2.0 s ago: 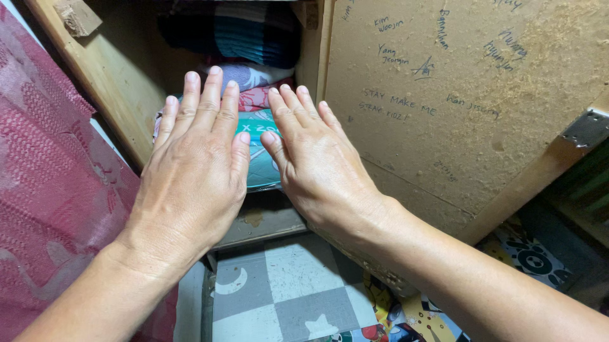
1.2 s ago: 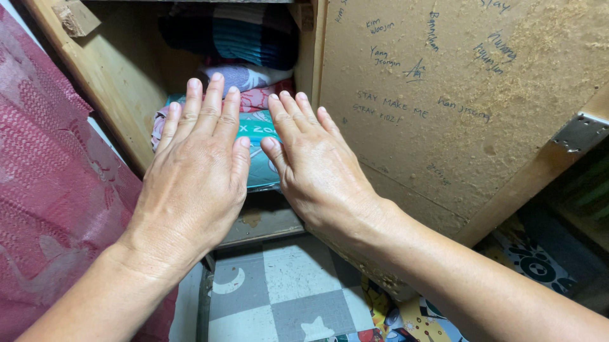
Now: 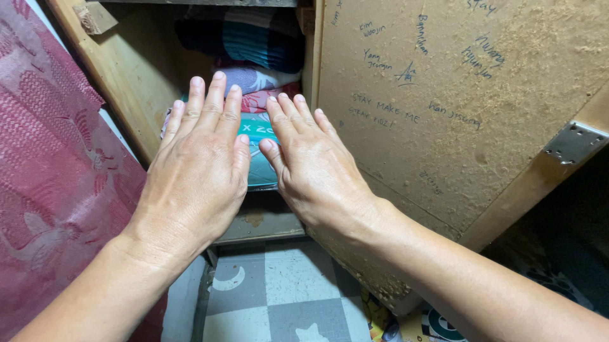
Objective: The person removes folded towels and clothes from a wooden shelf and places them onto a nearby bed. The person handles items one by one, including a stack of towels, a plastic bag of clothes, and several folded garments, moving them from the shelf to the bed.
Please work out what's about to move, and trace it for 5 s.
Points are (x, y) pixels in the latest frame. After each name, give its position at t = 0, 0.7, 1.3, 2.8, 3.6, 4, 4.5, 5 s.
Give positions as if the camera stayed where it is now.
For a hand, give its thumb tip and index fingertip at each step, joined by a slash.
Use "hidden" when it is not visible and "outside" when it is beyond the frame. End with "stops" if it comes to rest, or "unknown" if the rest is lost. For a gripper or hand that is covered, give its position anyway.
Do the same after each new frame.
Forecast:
purple, white and blue ribbed towel: (243, 40) (243, 40) (243, 40) (159, 35) (181, 71) (183, 77) (229, 87) (397, 203)
left hand: (246, 139)/(233, 88) (232, 162)/(237, 157) (205, 144)/(199, 132) (186, 114)/(194, 141) (228, 141)/(232, 149) (211, 145)/(216, 166) (167, 141)/(186, 143) (305, 188)/(314, 197)
right hand: (262, 143)/(272, 98) (282, 161)/(272, 156) (257, 150)/(253, 138) (215, 155)/(225, 150) (261, 121)/(250, 145) (259, 139)/(249, 150) (300, 171)/(285, 181) (453, 260)/(423, 259)

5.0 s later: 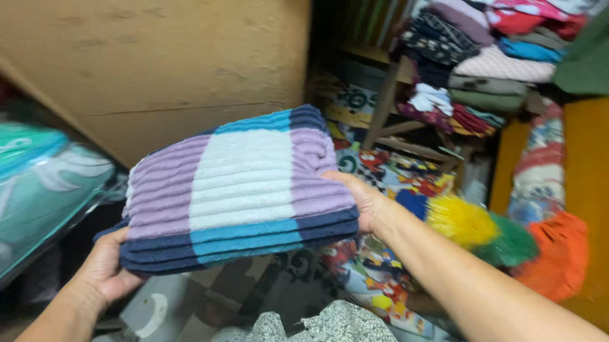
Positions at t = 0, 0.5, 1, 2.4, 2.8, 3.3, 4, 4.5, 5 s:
purple, white and blue ribbed towel: (238, 190) outside outside hidden hidden hidden hidden hidden hidden
left hand: (141, 227)/(162, 224) (553, 59)/(561, 65) (517, 180)/(504, 197) (248, 173)/(262, 174) (97, 248)/(117, 247) outside outside outside outside
right hand: (322, 173)/(303, 189) outside outside (255, 168)/(250, 183) (113, 246)/(116, 256) outside/(6, 269) outside outside outside

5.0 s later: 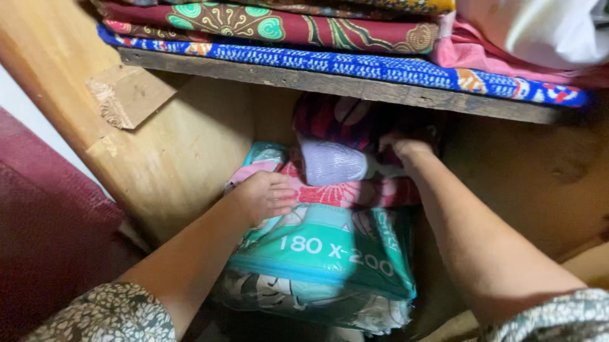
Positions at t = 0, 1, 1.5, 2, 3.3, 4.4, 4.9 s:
magenta and purple plaid blanket: (352, 122) (298, 299) outside outside hidden hidden hidden
left hand: (283, 177)/(292, 186) (264, 232)/(278, 225) (325, 291)/(338, 289) outside unknown
right hand: (381, 145)/(391, 143) (325, 234)/(306, 246) outside/(360, 337) outside unknown

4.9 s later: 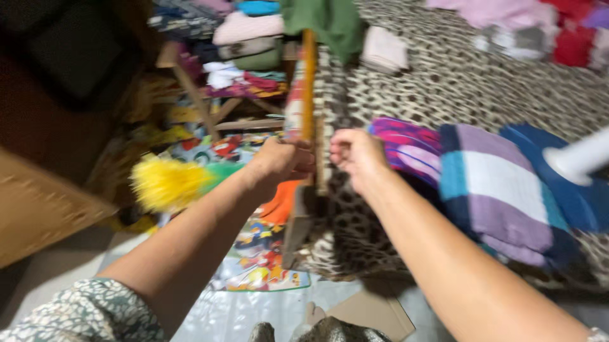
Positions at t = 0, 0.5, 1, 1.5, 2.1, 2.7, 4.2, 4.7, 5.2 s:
left hand: (309, 155)/(313, 147) outside/(5, 255) outside outside outside outside outside outside outside
right hand: (337, 137)/(338, 140) (26, 243)/(23, 254) outside outside outside outside outside outside outside

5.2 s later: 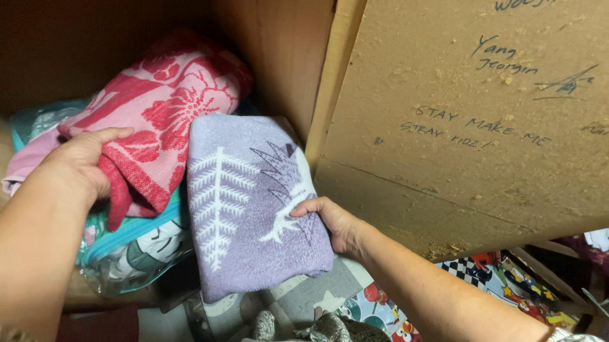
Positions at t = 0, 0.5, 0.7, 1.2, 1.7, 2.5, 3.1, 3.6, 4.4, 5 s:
lavender towel with white leaf pattern: (257, 204) (279, 227) (306, 243) (394, 315) outside outside outside hidden outside hidden
red and pink floral towel: (160, 123) (192, 138) (201, 150) (209, 136) (215, 129) (296, 318) outside outside outside outside
left hand: (138, 131)/(142, 135) (232, 161)/(222, 159) (232, 168)/(221, 195) (210, 159)/(209, 170) (235, 174)/(230, 176) outside outside unknown
right hand: (295, 211)/(279, 216) (294, 226)/(285, 234) (310, 233)/(299, 240) (378, 271)/(371, 265) (419, 304)/(410, 289) outside outside unknown

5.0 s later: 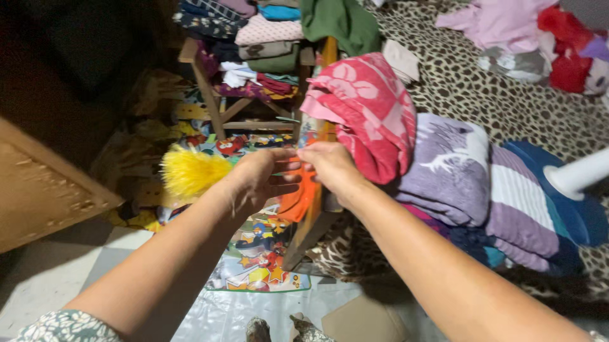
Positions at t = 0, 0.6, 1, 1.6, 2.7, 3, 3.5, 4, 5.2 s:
left hand: (286, 152)/(297, 155) outside outside outside outside outside outside outside outside
right hand: (300, 152)/(298, 157) outside outside outside outside outside outside outside outside

